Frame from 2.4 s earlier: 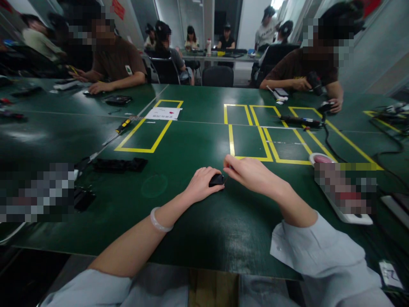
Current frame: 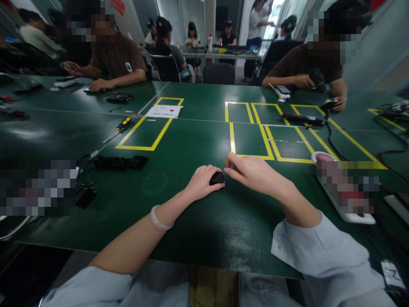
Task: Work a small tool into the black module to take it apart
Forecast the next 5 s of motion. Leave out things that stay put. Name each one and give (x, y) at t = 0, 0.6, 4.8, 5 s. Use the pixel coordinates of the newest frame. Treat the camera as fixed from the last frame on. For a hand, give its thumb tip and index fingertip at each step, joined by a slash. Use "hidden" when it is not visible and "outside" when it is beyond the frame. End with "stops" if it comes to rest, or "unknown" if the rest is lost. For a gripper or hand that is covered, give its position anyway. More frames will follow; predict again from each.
left hand: (225, 185)/(221, 175) (225, 185)/(222, 175) (197, 192)/(196, 198) (215, 186)/(216, 164)

